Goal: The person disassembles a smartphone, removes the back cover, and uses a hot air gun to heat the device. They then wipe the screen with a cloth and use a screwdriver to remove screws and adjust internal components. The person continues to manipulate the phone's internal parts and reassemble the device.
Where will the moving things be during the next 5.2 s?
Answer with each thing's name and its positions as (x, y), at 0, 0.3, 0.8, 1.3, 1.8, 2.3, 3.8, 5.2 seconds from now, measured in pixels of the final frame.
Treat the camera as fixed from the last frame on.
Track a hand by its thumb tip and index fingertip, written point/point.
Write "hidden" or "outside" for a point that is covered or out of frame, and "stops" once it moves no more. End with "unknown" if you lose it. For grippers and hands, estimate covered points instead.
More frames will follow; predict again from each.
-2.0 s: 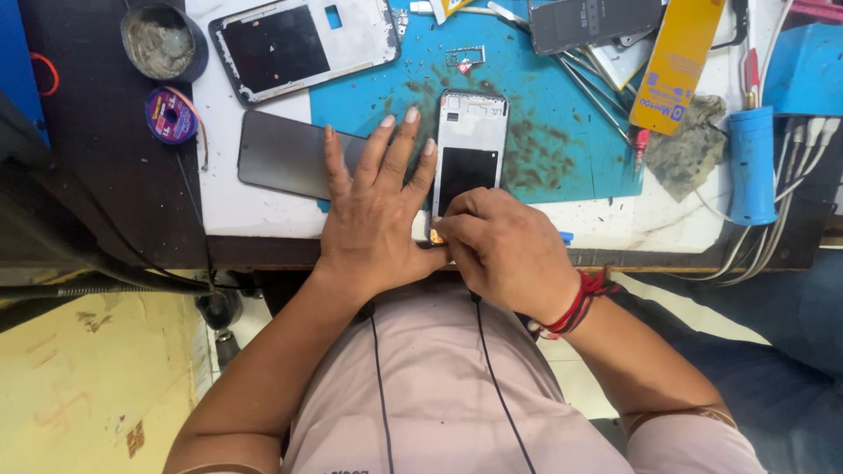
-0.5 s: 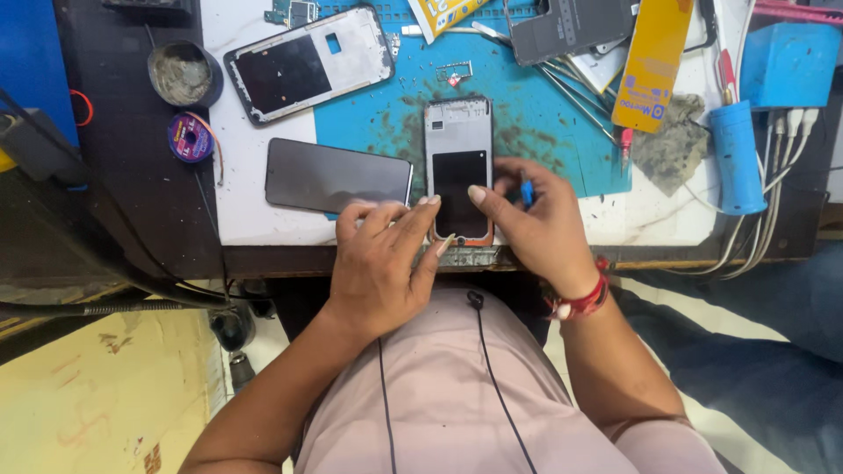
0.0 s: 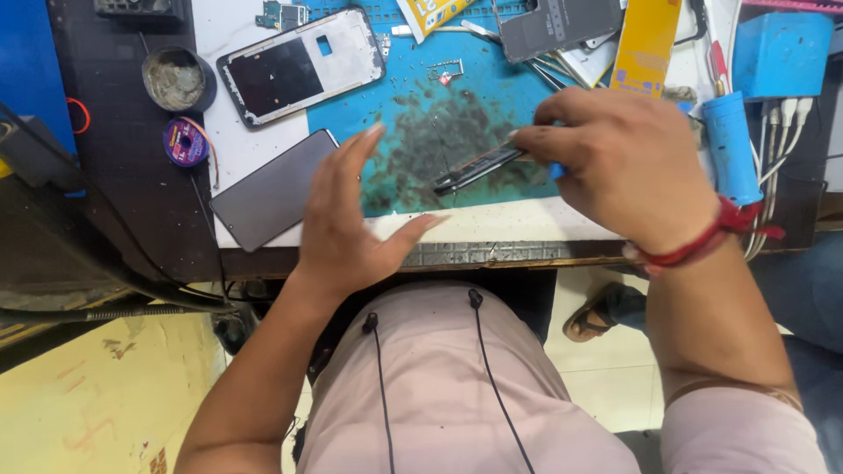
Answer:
phone frame with orange edge: (485, 163) (464, 138) (461, 142) (477, 153) (480, 149) (481, 138) (483, 126) (483, 124)
slim blue pry tool: (557, 171) (579, 115) (577, 164) (576, 203) (574, 234) (601, 204) (548, 132) (557, 235)
left hand: (428, 218)/(379, 140) (432, 175)/(432, 146) (427, 184)/(424, 142) (443, 195)/(446, 157) (443, 193)/(447, 154) (443, 186)/(446, 146) (444, 180)/(449, 143) (443, 177)/(447, 139)
right hand: (557, 159)/(515, 137) (573, 135)/(574, 68) (535, 142)/(527, 129) (523, 156)/(513, 141) (491, 195)/(480, 175) (509, 165)/(500, 142) (530, 121)/(531, 113) (460, 190)/(457, 182)

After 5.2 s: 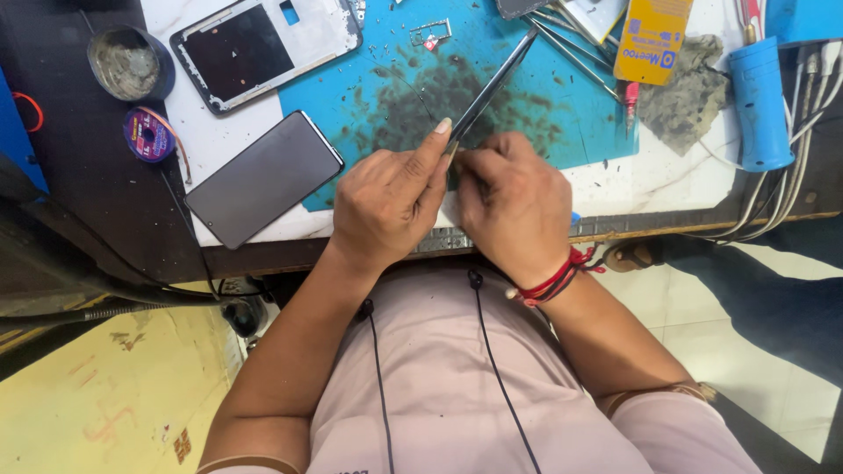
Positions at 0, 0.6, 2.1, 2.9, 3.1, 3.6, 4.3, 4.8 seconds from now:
phone frame with orange edge: (486, 100) (463, 93) (461, 143) stops
slim blue pry tool: (573, 219) (683, 95) (711, 75) (716, 93) (718, 98) (722, 113) stops
stained grey cloth: (685, 103) (685, 103) (685, 103) (701, 91) (683, 68) (602, 164) (492, 183) (508, 161)
red precision screwdriver: (631, 97) (631, 97) (631, 97) (631, 97) (638, 56) (623, 57) stops
long yellow package: (653, 34) (653, 34) (653, 34) (653, 34) outside outside stops
left hand: (443, 159)/(446, 119) (422, 143)/(411, 96) (401, 195)/(399, 179) (435, 213)/(435, 201) (429, 212)/(427, 203) (541, 184)/(529, 95) (485, 176)/(506, 148) (483, 219)/(481, 184)
right hand: (464, 172)/(460, 163) (521, 126)/(557, 80) (669, 131)/(693, 103) (666, 105)/(697, 66) (655, 130)/(691, 83) (633, 170)/(634, 146) (508, 185)/(522, 161) (533, 174)/(529, 157)

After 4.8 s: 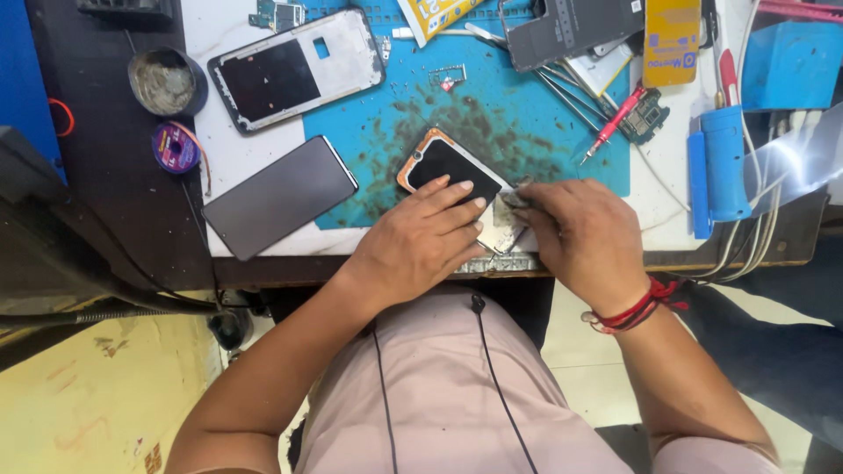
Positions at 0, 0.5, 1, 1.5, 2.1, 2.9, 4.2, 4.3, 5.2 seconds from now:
phone frame with orange edge: (468, 188) (464, 186) (465, 189) (462, 187) (448, 185) (462, 192) (449, 208) stops
stained grey cloth: (514, 208) (489, 187) (506, 206) (500, 205) (439, 148) (530, 217) (474, 166) (487, 199) (490, 193)
left hand: (482, 253)/(481, 221) (476, 254)/(477, 230) (473, 254)/(474, 232) (467, 253)/(472, 231) (465, 253)/(469, 235) (471, 251)/(471, 226) (465, 235)/(439, 159) stops
right hand: (529, 215)/(526, 199) (499, 186)/(506, 181) (521, 208)/(526, 203) (512, 197)/(516, 194) (452, 150)/(464, 149) (545, 221)/(557, 216) (484, 179)/(490, 180) (491, 190)/(499, 193) (487, 181)/(497, 185)

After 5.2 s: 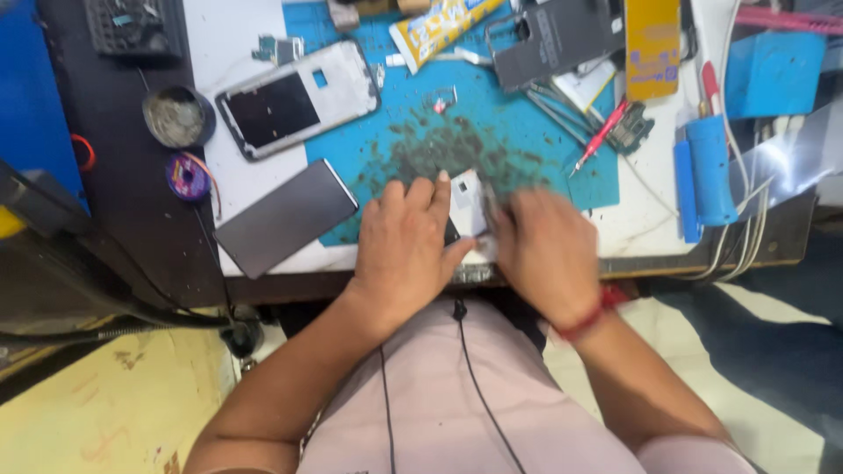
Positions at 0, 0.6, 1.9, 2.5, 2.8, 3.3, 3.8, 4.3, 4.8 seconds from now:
phone frame with orange edge: (456, 221) (454, 218) (468, 233) (469, 235) (481, 217) (493, 205) stops
stained grey cloth: (489, 208) (475, 186) (713, 107) stops
thick blue rotary tool with metal tip: (711, 171) (711, 171) (711, 171) (711, 171) (711, 171) (710, 159) (755, 223) (625, 247) (626, 211)
left hand: (470, 245)/(443, 172) (473, 244)/(442, 172) (476, 220)/(457, 205) (474, 219)/(469, 197) (459, 211)/(458, 181) (455, 248)/(462, 204) (432, 256)/(403, 190) (488, 261)/(486, 224) (466, 252)/(485, 221)
right hand: (487, 193)/(497, 197) (473, 173)/(489, 179) (507, 173)/(515, 171) (583, 138)/(639, 109) (516, 209)/(508, 196) (685, 162)/(726, 143) (755, 225)/(738, 222) (602, 261)/(624, 230) (612, 223)/(620, 196)

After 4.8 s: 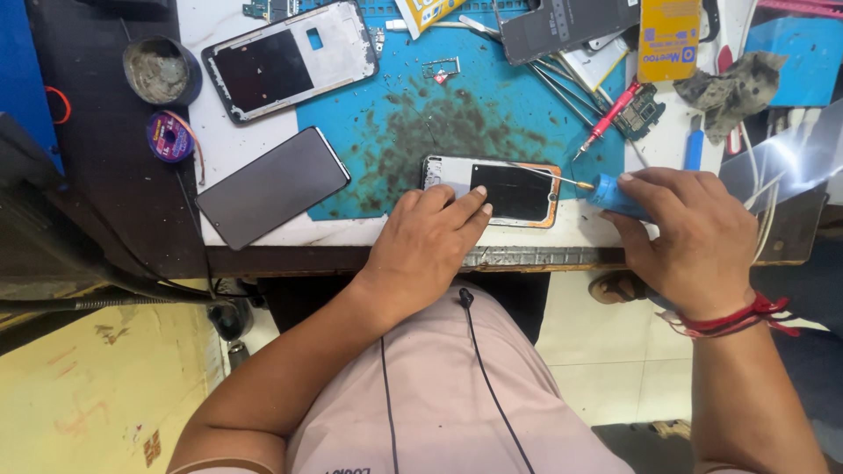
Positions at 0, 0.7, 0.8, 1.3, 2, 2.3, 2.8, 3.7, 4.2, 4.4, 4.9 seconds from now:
thick blue rotary tool with metal tip: (632, 200) (591, 181) (585, 179) (559, 177) (602, 200) (637, 212) (618, 219) (593, 221) (562, 216) (609, 225) (656, 214)
right hand: (616, 213)/(627, 185) (587, 198)/(586, 166) (582, 197)/(582, 164) (553, 198)/(555, 162) (592, 212)/(601, 179) (628, 224)/(639, 195) (608, 233)/(620, 199) (577, 230)/(586, 196) (563, 231)/(572, 197) (599, 235)/(612, 204) (646, 227)/(662, 198)

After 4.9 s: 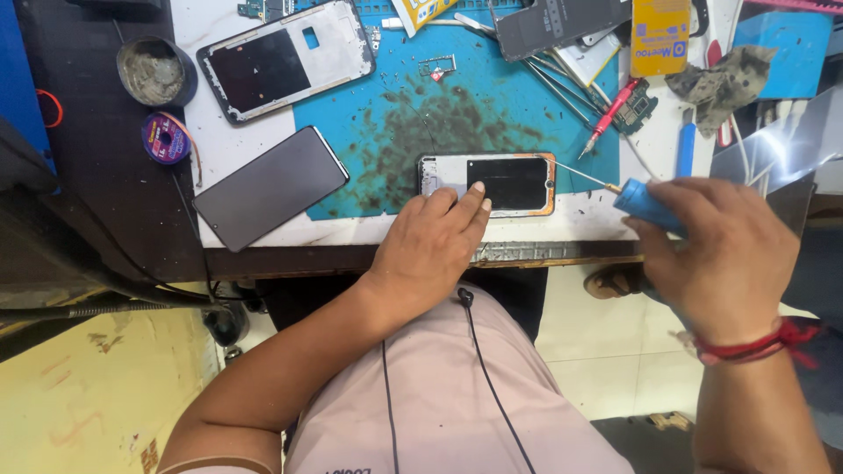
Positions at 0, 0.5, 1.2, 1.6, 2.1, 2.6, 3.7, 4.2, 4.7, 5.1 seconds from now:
thick blue rotary tool with metal tip: (652, 208) (540, 196) (534, 214) (520, 226) (519, 228) (517, 230) (517, 302) (501, 296) (496, 288) (510, 286)
left hand: (466, 237)/(483, 200) (465, 239)/(482, 202) (453, 232)/(429, 190) (449, 226)/(421, 178) (449, 227)/(423, 180) (449, 229)/(422, 183) (463, 252)/(437, 151) (462, 257)/(434, 147) (461, 256)/(431, 145) (462, 253)/(424, 138)
right hand: (642, 221)/(657, 192) (539, 217)/(539, 180) (526, 225)/(537, 192) (512, 235)/(525, 205) (508, 239)/(522, 210) (506, 240)/(521, 212) (497, 311)/(514, 284) (484, 304)/(496, 279) (480, 296)/(496, 272) (497, 292)/(508, 264)

